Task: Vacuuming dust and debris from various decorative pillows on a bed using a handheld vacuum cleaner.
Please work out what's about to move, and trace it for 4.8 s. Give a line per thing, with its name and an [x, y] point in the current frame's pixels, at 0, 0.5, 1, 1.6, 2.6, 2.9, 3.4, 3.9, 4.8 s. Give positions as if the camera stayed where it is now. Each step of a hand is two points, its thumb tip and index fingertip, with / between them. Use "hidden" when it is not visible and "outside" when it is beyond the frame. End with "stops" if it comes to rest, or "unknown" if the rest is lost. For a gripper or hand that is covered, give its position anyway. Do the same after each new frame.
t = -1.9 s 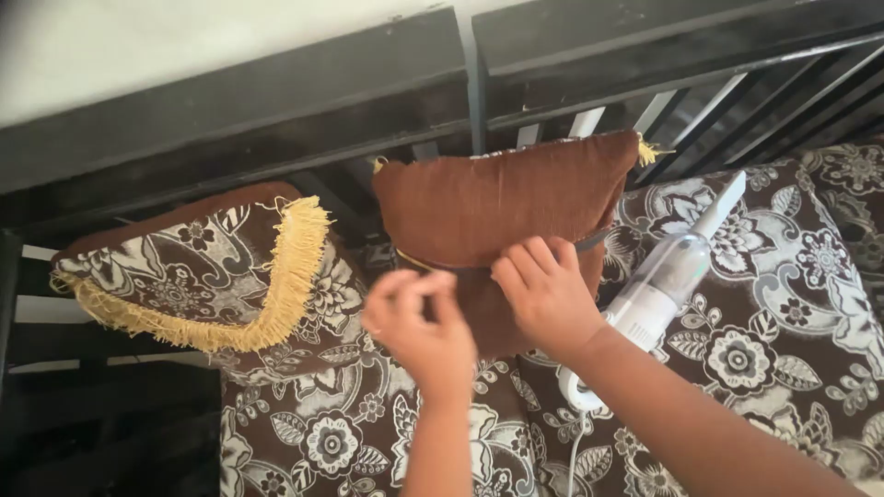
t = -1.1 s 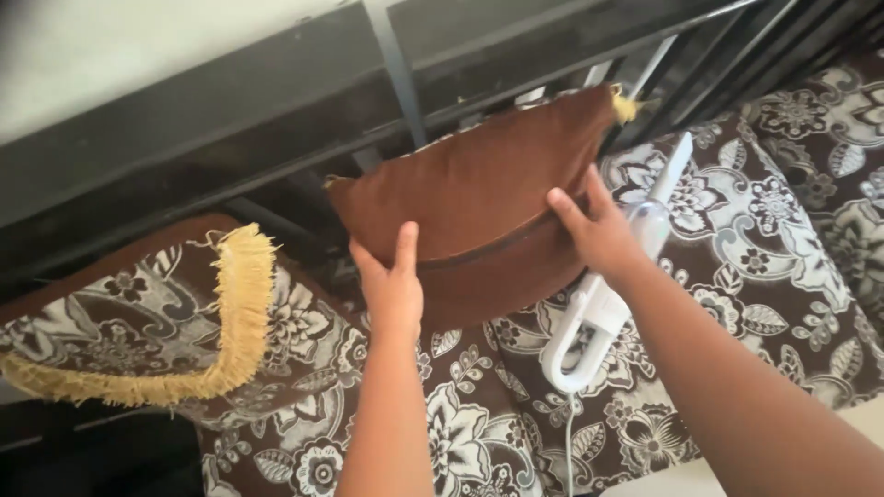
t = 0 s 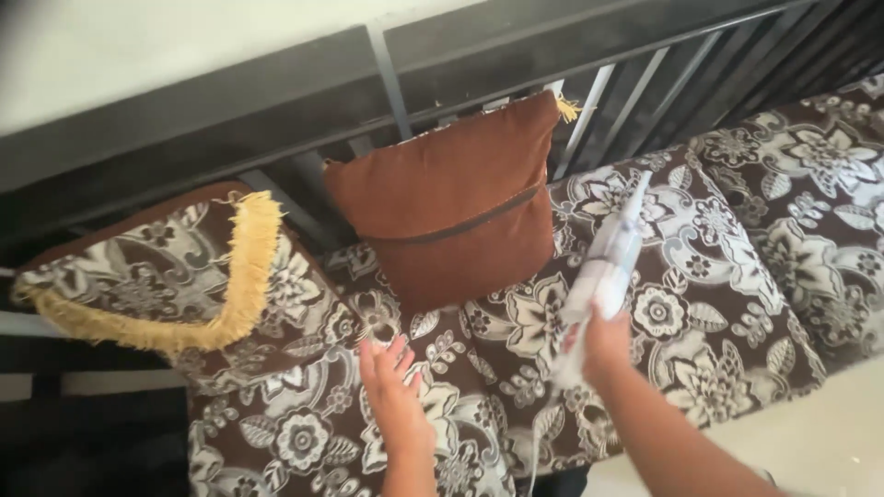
brown fringed pillow with floral front: [453, 207] [453, 207] [453, 207] [453, 207] [453, 207] [453, 207] [453, 207] [467, 211] [485, 285]
white handheld vacuum cleaner: [602, 283] [642, 390] outside [645, 400] [729, 369] [579, 385] [693, 332] [679, 293] outside
left hand: [378, 352]/[367, 342] [243, 439]/[289, 388] outside/[241, 445] outside/[234, 458] outside/[263, 433] [205, 493]/[267, 416] [281, 341]/[293, 312] [381, 196]/[337, 212] [408, 294]/[378, 274]
right hand: [590, 299]/[592, 302] [675, 414]/[668, 364] [568, 451]/[597, 376] [618, 377]/[633, 316] [674, 357]/[702, 313] [580, 390]/[591, 336] [686, 369]/[712, 321] [712, 366]/[742, 320] outside/[842, 480]

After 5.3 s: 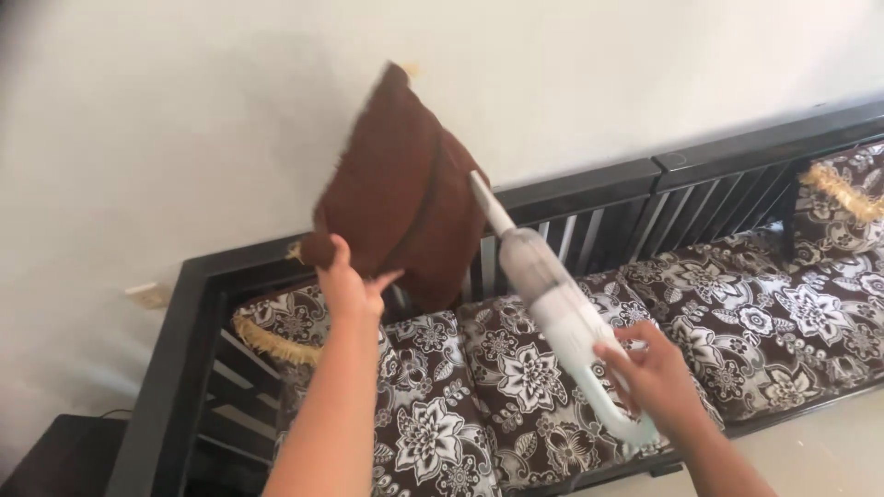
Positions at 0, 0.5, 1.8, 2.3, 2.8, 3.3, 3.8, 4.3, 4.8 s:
brown fringed pillow with floral front: [403, 193] [357, 151] [331, 126] [335, 140] [357, 135] [363, 149] [380, 175] [344, 148] [321, 174]
white handheld vacuum cleaner: [555, 304] [539, 267] [561, 267] [555, 296] [565, 263] [552, 258] [552, 252] [604, 242] [608, 247]
left hand: [335, 234]/[326, 238] [284, 204]/[292, 209] [229, 147]/[250, 168] [235, 139]/[239, 158] [245, 132]/[256, 145] [266, 125]/[264, 130] [301, 138]/[292, 137] [251, 92]/[231, 69] [215, 82]/[132, 83]
right hand: [596, 348]/[610, 341] [590, 311]/[602, 296] [610, 305]/[629, 285] [616, 338]/[627, 311] [612, 303]/[642, 279] [612, 301]/[624, 285] [607, 295]/[624, 280] [659, 293]/[671, 289] [658, 295]/[678, 286]

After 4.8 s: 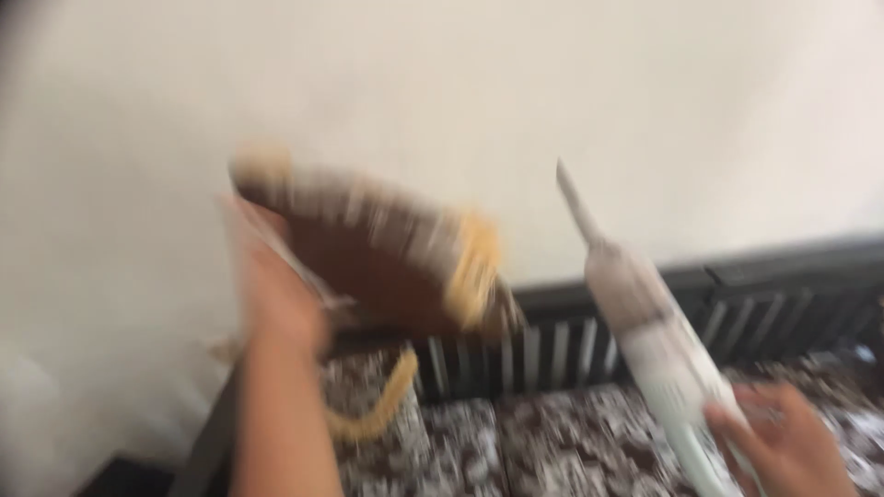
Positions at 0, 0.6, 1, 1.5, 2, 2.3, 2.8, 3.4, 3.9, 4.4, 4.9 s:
brown fringed pillow with floral front: [380, 253] [628, 411] [628, 411] [628, 411] [625, 392] [602, 351] [552, 316] [477, 288] [464, 286] [469, 269] [458, 264]
white handheld vacuum cleaner: [658, 345] [664, 387] [764, 474] [771, 480] outside outside [705, 447] [650, 353] [637, 356] [662, 353] [676, 334]
left hand: [307, 180]/[247, 175] [520, 423]/[465, 390] [583, 495]/[541, 454] [592, 492]/[629, 452] [600, 437]/[612, 404] [565, 378]/[558, 371] [498, 331]/[498, 334] [420, 293]/[417, 304] [401, 275]/[393, 289] [386, 268]/[387, 274] [361, 258]/[374, 261]
right hand: [714, 406]/[739, 398] [715, 447]/[746, 441] outside outside outside outside outside [702, 400]/[735, 399] [692, 410]/[724, 408] [717, 411]/[746, 410] [729, 387]/[770, 380]

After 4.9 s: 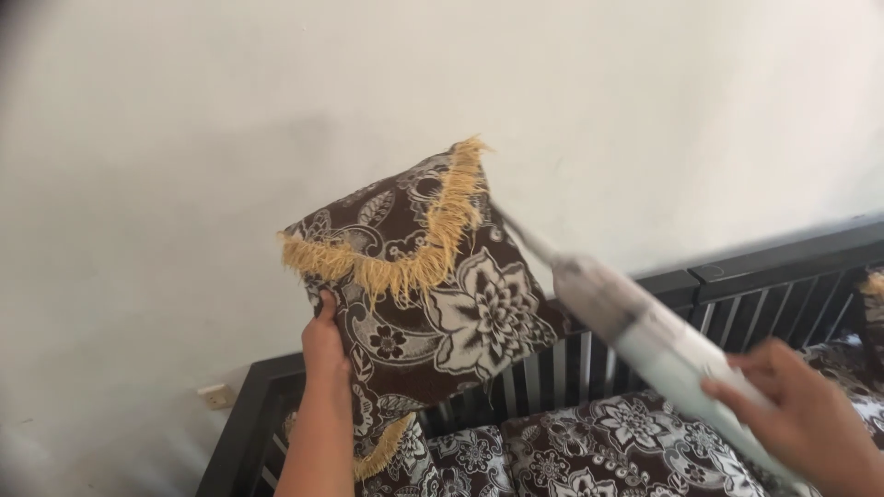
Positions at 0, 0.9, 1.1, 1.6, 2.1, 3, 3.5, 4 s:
brown fringed pillow with floral front: [421, 287] [382, 255] [374, 257] [373, 263] [417, 285] [391, 257] [377, 282] [377, 289]
white handheld vacuum cleaner: [646, 338] [606, 353] [604, 388] [593, 376] [565, 348] [619, 403] [617, 424] [632, 384]
left hand: [324, 290]/[339, 291] [304, 273]/[313, 278] [303, 275]/[313, 281] [325, 267]/[337, 279] [381, 267]/[386, 279] [327, 263]/[335, 266] [300, 295]/[324, 304] [299, 311]/[320, 317]
right hand: [702, 388]/[742, 376] [665, 397]/[692, 391] [672, 437]/[693, 423] [660, 422]/[680, 401] [635, 403]/[660, 383] [685, 456]/[702, 452] [687, 449]/[708, 441] [691, 421]/[715, 414]

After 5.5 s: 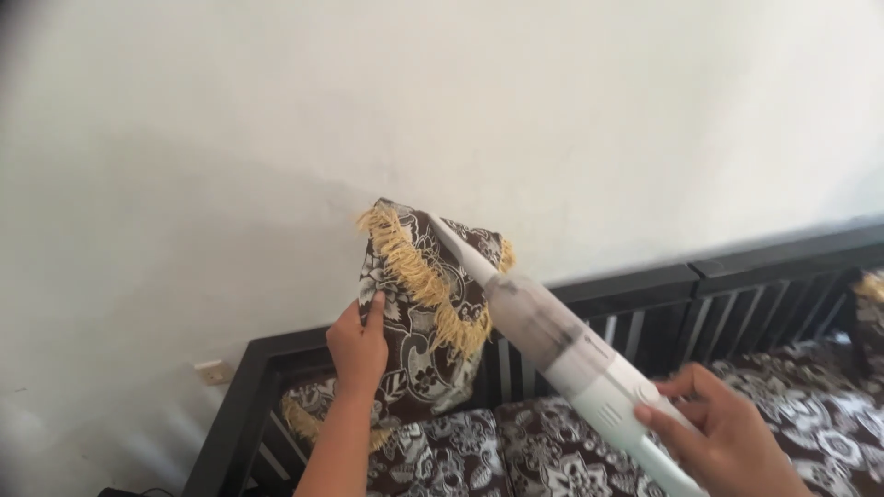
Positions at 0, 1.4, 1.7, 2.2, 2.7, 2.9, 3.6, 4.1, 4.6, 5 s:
brown fringed pillow with floral front: [428, 311] [423, 330] [418, 339] [424, 331] [427, 331] [437, 332] [438, 344] [466, 397] [507, 441] [487, 413]
white handheld vacuum cleaner: [580, 363] [586, 390] [592, 405] [604, 412] [601, 389] [587, 383] [588, 380] [634, 410] [661, 422] [632, 437]
left hand: [379, 293]/[371, 294] [370, 308]/[371, 320] [364, 312]/[364, 319] [366, 315]/[369, 325] [374, 314]/[373, 316] [386, 311]/[385, 318] [393, 322]/[389, 320] [422, 355]/[421, 365] [491, 411]/[490, 421] [483, 424]/[462, 423]
right hand: [641, 408]/[663, 402] [647, 434]/[667, 427] [655, 454]/[675, 447] [660, 459]/[688, 453] [662, 436]/[687, 432] [648, 432]/[675, 424] [649, 429]/[671, 421] [681, 444]/[709, 443] [718, 465]/[749, 463] [676, 467]/[700, 465]

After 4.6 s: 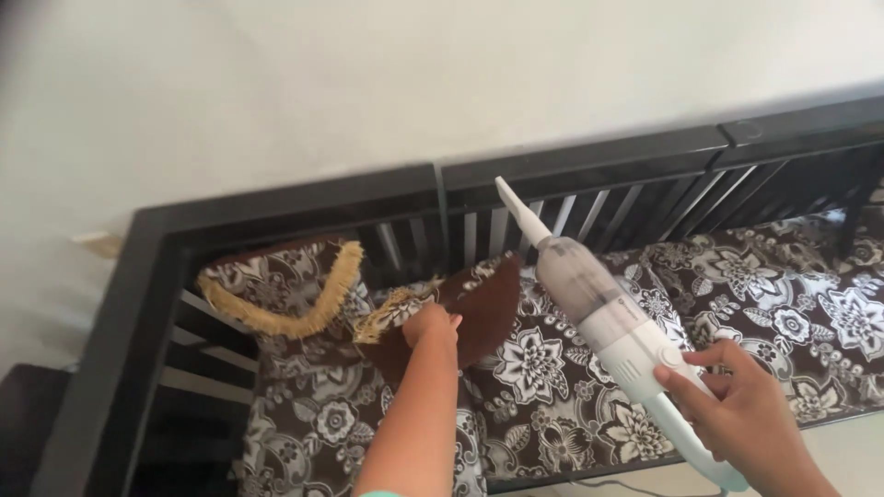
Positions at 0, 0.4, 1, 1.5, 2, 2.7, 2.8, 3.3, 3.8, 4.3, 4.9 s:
brown fringed pillow with floral front: [449, 320] [430, 293] stops
white handheld vacuum cleaner: [612, 324] [576, 330] [502, 314] [493, 332] [543, 323] [529, 338] [520, 322] [499, 362] [443, 401] [436, 354] [447, 347]
left hand: [433, 292]/[433, 300] [423, 306]/[404, 302] [319, 366]/[342, 341] [296, 406]/[324, 373] [288, 415]/[318, 380] [297, 433]/[324, 395] [295, 433]/[324, 393] [208, 478]/[250, 429] outside/[206, 450] outside/[166, 467] [91, 488]/[160, 433]
right hand: [663, 376]/[694, 371] [615, 364]/[640, 359] [528, 347]/[547, 337] [523, 363]/[542, 347] [560, 351]/[582, 349] [555, 366]/[567, 374] [547, 350]/[558, 354] [517, 396]/[538, 395] [462, 424]/[475, 395] [454, 382]/[480, 364] [461, 376]/[488, 373]

